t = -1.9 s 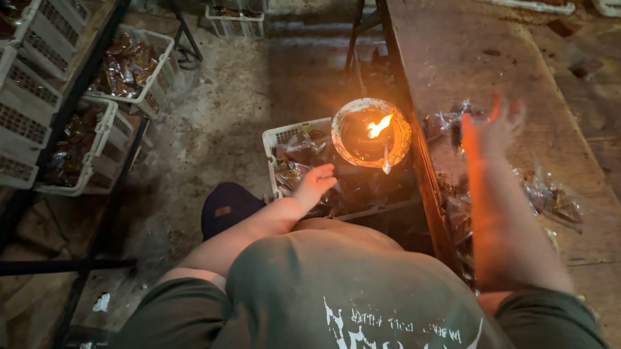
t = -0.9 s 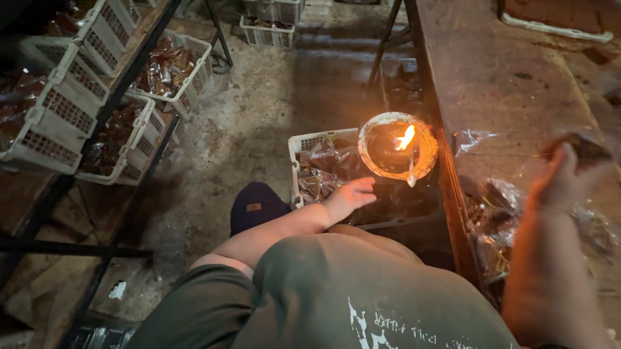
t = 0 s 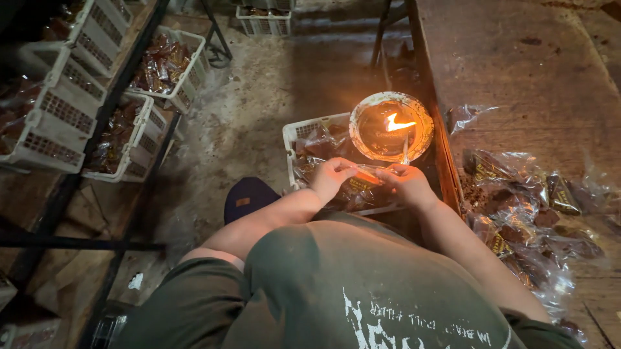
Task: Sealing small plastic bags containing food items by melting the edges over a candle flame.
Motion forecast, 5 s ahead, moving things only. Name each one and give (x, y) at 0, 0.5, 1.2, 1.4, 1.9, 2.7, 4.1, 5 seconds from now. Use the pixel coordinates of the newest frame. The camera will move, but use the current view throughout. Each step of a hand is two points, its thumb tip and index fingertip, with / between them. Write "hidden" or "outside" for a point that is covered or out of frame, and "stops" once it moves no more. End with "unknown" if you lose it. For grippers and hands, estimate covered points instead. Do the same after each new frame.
small plastic bag of brown food: (367, 178) (384, 155) (370, 175) (360, 182) hidden hidden hidden hidden
small plastic bag of brown food: (492, 166) (492, 166) (492, 166) (492, 166) (488, 161) (366, 188) (369, 190) hidden
left hand: (357, 170)/(355, 166) (390, 167)/(385, 172) (370, 172)/(364, 158) (361, 168)/(359, 163) (359, 176)/(361, 163) (364, 174)/(362, 175) (376, 178)/(372, 166) (354, 182)/(357, 167)
right hand: (377, 173)/(382, 180) (432, 145)/(429, 150) (377, 173)/(383, 183) (383, 166)/(389, 172) (505, 142)/(505, 149) (381, 184)/(383, 177) (384, 180)/(387, 191) (504, 126)/(490, 133)

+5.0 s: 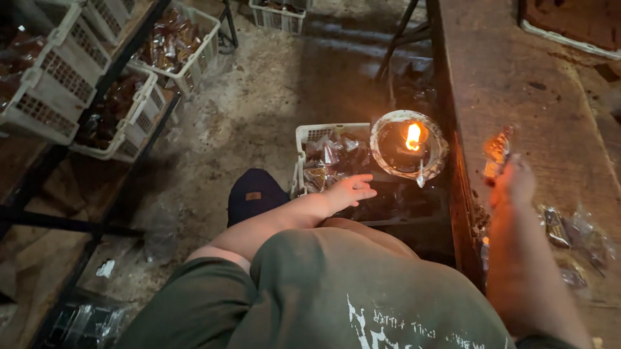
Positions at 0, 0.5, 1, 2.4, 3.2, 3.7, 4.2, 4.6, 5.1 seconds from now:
small plastic bag of brown food: (499, 151) (382, 183) (380, 194) (401, 167) (375, 207) (375, 195) (375, 195) (375, 195) hidden
pile of small plastic food bags: (558, 242) (558, 242) (558, 242) (558, 242) (558, 242) (558, 242) (532, 235) (523, 219) (523, 219)
left hand: (374, 191)/(372, 177) (377, 186)/(374, 176) (381, 192)/(375, 181) (406, 176)/(401, 180) (376, 203)/(374, 183) (350, 169)/(331, 161) (362, 184)/(353, 174) (356, 183)/(349, 174) (369, 185)/(367, 179)
right hand: (516, 157)/(501, 161) (423, 182)/(408, 188) (397, 190)/(397, 192) (434, 177)/(431, 180) (381, 207)/(386, 216) (500, 259)/(525, 240) (484, 244)/(503, 225) (558, 233)/(560, 226) (536, 291)/(562, 294)

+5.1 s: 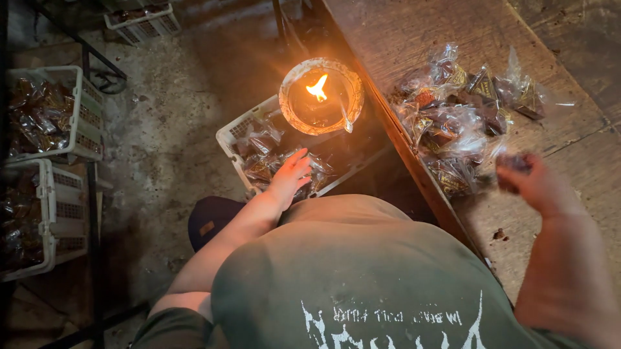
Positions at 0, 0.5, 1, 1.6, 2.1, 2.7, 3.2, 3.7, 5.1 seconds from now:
small plastic bag of brown food: (513, 169) (325, 176) (327, 177) (317, 174) (336, 128) (345, 164) hidden hidden hidden
small plastic bag of brown food: hidden hidden hidden hidden hidden (423, 97) (427, 105) (327, 174) (331, 131)
left hand: (306, 159)/(305, 151) (334, 174)/(330, 161) (322, 173)/(318, 168) (330, 185)/(327, 174) (322, 172)/(322, 163) (318, 177)/(312, 167) (311, 178)/(312, 171) (288, 156)/(316, 177) (324, 177)/(316, 155)
right hand: (497, 172)/(521, 160) (338, 187)/(331, 152) (342, 152)/(338, 148) (317, 163)/(317, 160) (326, 103)/(333, 114) (355, 158)/(357, 168) (419, 117)/(443, 95) (356, 158)/(349, 157) (337, 109)/(341, 116)

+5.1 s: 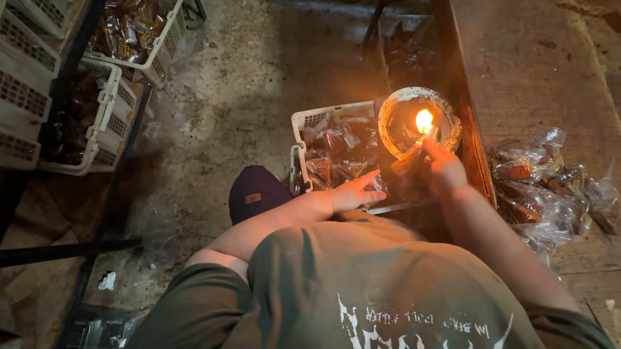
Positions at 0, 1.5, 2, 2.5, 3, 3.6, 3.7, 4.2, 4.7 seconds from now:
small plastic bag of brown food: hidden (446, 177) (373, 182) (373, 189) (364, 190) (380, 199) (372, 195) (375, 189) (411, 161)
left hand: (384, 198)/(378, 172) (377, 175)/(388, 183) (371, 183)/(377, 164) (375, 176)/(376, 168) (362, 166)/(379, 175) (377, 190)/(370, 189) (372, 185)/(368, 184) (383, 207)/(371, 185) (376, 189)/(379, 187)
right hand: (425, 141)/(424, 148) (441, 172)/(455, 165) (380, 193)/(388, 176) (379, 196)/(391, 188) (385, 193)/(387, 193) (397, 181)/(395, 171) (378, 196)/(382, 176) (393, 174)/(393, 156) (417, 136)/(415, 144)

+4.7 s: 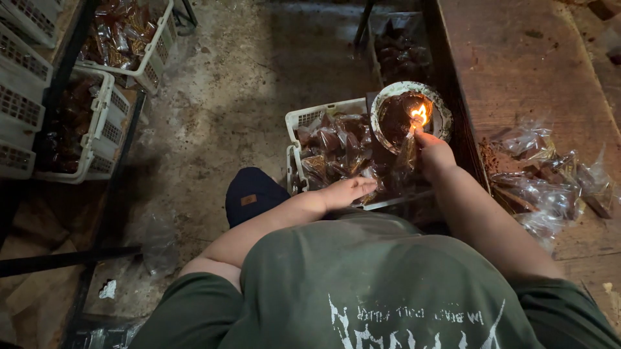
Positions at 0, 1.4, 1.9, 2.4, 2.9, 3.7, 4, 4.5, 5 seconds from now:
small plastic bag of brown food: hidden (400, 176) (379, 181) (369, 186) (378, 186) (378, 173) (359, 170) hidden hidden
small plastic bag of brown food: hidden hidden hidden hidden hidden hidden hidden (528, 181) (544, 182)
left hand: (374, 184)/(376, 182) (375, 182)/(371, 152) (374, 182)/(371, 173) (368, 173)/(364, 172) (380, 196)/(384, 184) (375, 181)/(375, 170) (360, 170)/(355, 152) (364, 176)/(364, 164) (364, 178)/(367, 169)
right hand: (412, 130)/(410, 138) (444, 171)/(434, 162) (389, 191)/(397, 172) (389, 183)/(393, 188) (375, 172)/(374, 180) (383, 180)/(390, 194) (420, 170)/(422, 165) (555, 172)/(564, 193) (587, 163)/(589, 180)

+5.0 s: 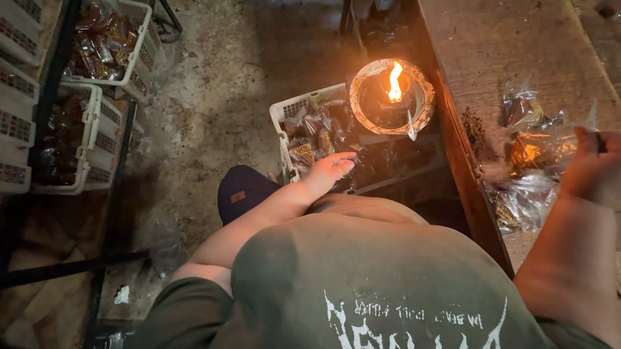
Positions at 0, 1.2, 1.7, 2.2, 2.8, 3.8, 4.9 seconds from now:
small plastic bag of brown food: (539, 150) (384, 170) (373, 168) (362, 172) (362, 170) (395, 133) hidden
small plastic bag of brown food: hidden (520, 108) (520, 108) (520, 108) (520, 108) (520, 108) (487, 115)
left hand: (352, 164)/(355, 155) (368, 179)/(369, 160) (362, 163)/(360, 154) (370, 178)/(370, 176) (371, 176)/(375, 169) (355, 158)/(360, 153) (357, 161)/(361, 152)
right hand: (580, 125)/(584, 143) (423, 132)/(416, 113) (387, 163)/(384, 171) (365, 164)/(359, 166) (362, 166)/(357, 159) (395, 118)/(397, 126) (496, 118)/(496, 114)

